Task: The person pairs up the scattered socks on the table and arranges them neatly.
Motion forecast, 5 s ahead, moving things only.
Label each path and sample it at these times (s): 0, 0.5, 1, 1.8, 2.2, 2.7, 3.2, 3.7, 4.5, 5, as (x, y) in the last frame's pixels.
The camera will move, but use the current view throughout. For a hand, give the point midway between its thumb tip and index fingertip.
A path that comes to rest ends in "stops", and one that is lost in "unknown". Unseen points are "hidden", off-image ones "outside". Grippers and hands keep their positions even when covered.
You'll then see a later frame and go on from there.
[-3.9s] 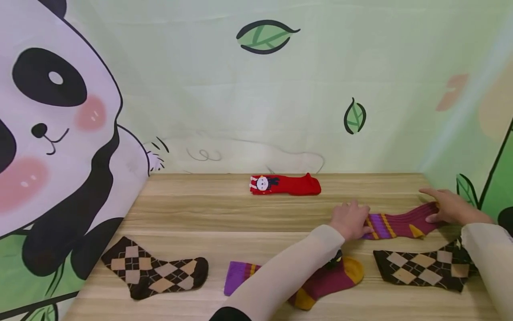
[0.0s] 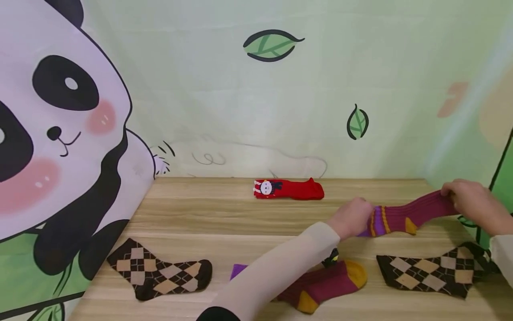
purple sock with yellow stripes: (406, 218) (405, 212) (406, 209) (403, 202) (402, 198) (398, 195) (393, 200) (384, 203) (366, 212) (348, 219)
left hand: (354, 214) (356, 211) (356, 210) (354, 204) (352, 203) (346, 199) (336, 201) (321, 202) (297, 208) (281, 213)
right hand: (431, 193) (434, 189) (439, 186) (439, 181) (439, 177) (434, 170) (433, 177) (427, 181) (411, 191) (393, 201)

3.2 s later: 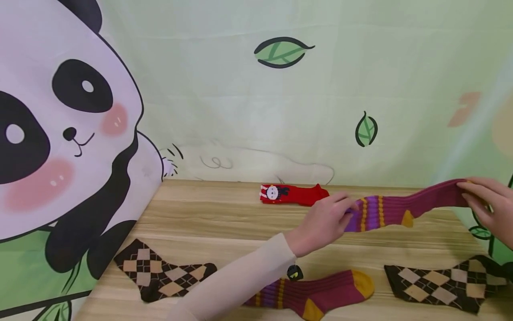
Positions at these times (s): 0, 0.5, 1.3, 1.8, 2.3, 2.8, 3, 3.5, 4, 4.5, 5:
purple sock with yellow stripes: (403, 209) (393, 212) (375, 221) (356, 228) (344, 233) (335, 243) (330, 249) (318, 269) (310, 280) (306, 285) (305, 287)
left hand: (344, 208) (329, 209) (304, 214) (288, 219) (277, 224) (270, 229) (265, 232) (252, 246) (244, 257) (242, 263) (243, 265)
right hand: (445, 187) (438, 191) (422, 201) (404, 210) (392, 218) (381, 225) (376, 230) (362, 247) (353, 257) (347, 262) (347, 266)

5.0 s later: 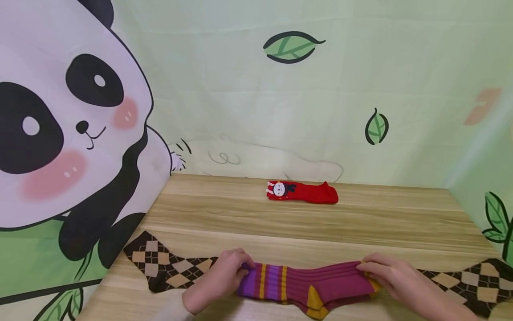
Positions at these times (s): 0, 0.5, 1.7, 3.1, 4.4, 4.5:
left hand: (248, 260) (249, 260) (250, 260) (267, 283) stops
right hand: (353, 265) (349, 265) (348, 266) (326, 280) stops

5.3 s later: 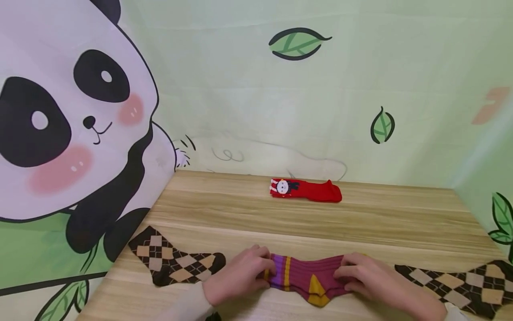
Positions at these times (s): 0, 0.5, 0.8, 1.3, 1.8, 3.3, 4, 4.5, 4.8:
purple sock with yellow stripes: (311, 275) (310, 259) (308, 248) (307, 234) (306, 221) (305, 212) stops
purple sock with yellow stripes: (313, 298) (312, 277) (310, 264) (309, 248) (308, 234) (307, 225) stops
left hand: (268, 271) (270, 253) (270, 241) (270, 227) (271, 216) (271, 207) (273, 208) (274, 211) (270, 212)
right hand: (329, 273) (328, 256) (326, 245) (323, 232) (321, 219) (319, 211) (320, 212) (316, 210) (310, 209)

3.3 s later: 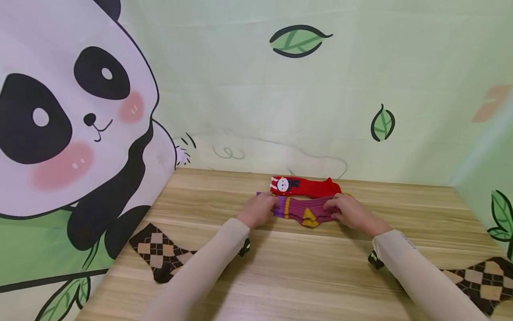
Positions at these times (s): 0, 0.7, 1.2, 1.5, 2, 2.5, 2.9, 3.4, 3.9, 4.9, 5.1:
left hand: (271, 205) (273, 206) (274, 208) (270, 209) (253, 210) (233, 210) (220, 210) (198, 214) (181, 217) (170, 225) (169, 227)
right hand: (319, 209) (320, 209) (316, 208) (310, 206) (297, 210) (282, 212) (268, 214) (246, 220) (226, 226) (205, 243) (202, 246)

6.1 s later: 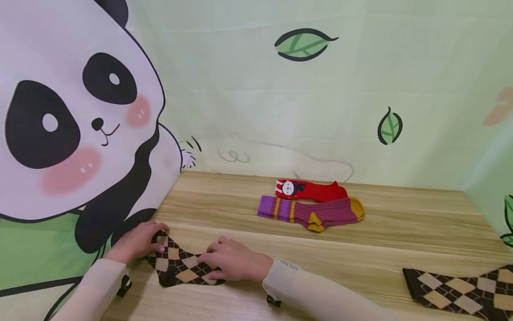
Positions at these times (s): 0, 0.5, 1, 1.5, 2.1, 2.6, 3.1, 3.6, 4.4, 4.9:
brown argyle sock: (180, 264) (180, 264) (180, 264) (180, 263) (179, 263) (180, 261) (182, 256) (187, 252) (195, 246) (206, 244)
left hand: (172, 234) (172, 235) (172, 234) (165, 238) (159, 228) (156, 222) (156, 221) (156, 221) (161, 220) (170, 219)
right hand: (204, 261) (205, 263) (204, 263) (206, 266) (204, 262) (206, 258) (209, 253) (215, 249) (226, 241) (236, 238)

